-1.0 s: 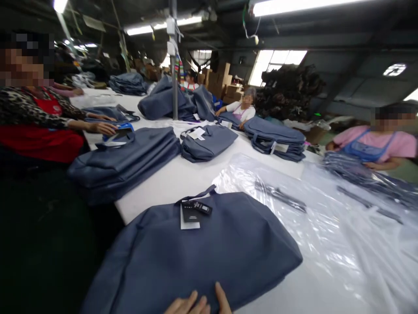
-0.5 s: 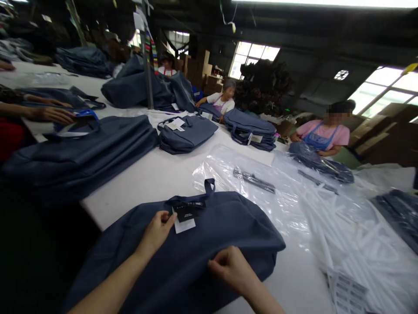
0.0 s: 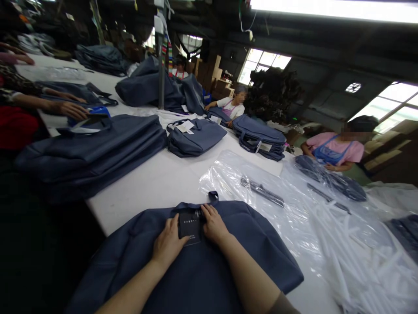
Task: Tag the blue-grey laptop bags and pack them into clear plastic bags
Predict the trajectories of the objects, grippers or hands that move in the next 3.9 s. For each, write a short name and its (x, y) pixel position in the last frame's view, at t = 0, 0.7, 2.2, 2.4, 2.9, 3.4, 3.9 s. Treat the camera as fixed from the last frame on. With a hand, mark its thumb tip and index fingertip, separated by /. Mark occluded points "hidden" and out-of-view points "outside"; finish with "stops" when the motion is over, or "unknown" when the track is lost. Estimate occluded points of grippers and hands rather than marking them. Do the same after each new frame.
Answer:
bunch of black and white hang tags: (189, 227) (189, 229) (167, 234) (165, 233) (167, 236) (176, 251) (179, 262)
left hand: (185, 232)/(179, 214) (180, 221)/(182, 223) (167, 239)/(173, 230) (168, 241)/(170, 233) (168, 241)/(172, 234) (174, 235)/(172, 231) (176, 255)/(172, 237)
right hand: (208, 224)/(202, 205) (211, 218)/(207, 218) (195, 236)/(194, 232) (185, 235)/(187, 227) (188, 238)/(187, 231) (183, 235)/(186, 225) (182, 245)/(189, 232)

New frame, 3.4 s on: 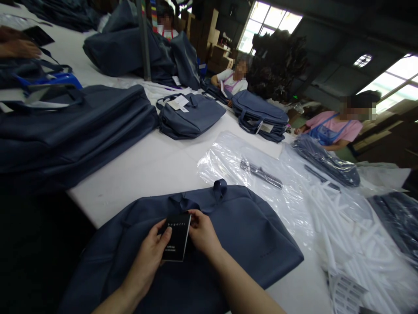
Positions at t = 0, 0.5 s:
bunch of black and white hang tags: (176, 236) (180, 248)
left hand: (172, 227)/(170, 222) (176, 247)/(170, 229)
right hand: (183, 226)/(184, 215) (181, 237)/(188, 222)

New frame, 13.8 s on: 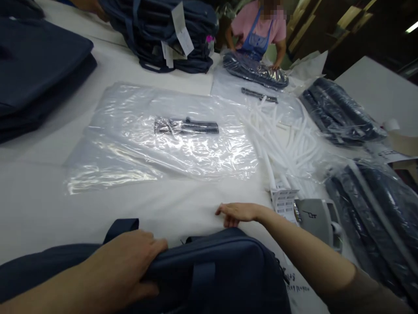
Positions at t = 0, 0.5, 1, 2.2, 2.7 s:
blue-grey laptop bag: (163, 279) outside outside (146, 280) (157, 234)
bunch of black and white hang tags: hidden (161, 278) (140, 283) hidden hidden
right hand: (217, 205)/(216, 217) (176, 248)/(166, 232) (173, 294)/(167, 306) (194, 240)/(198, 223) (207, 175)/(205, 170)

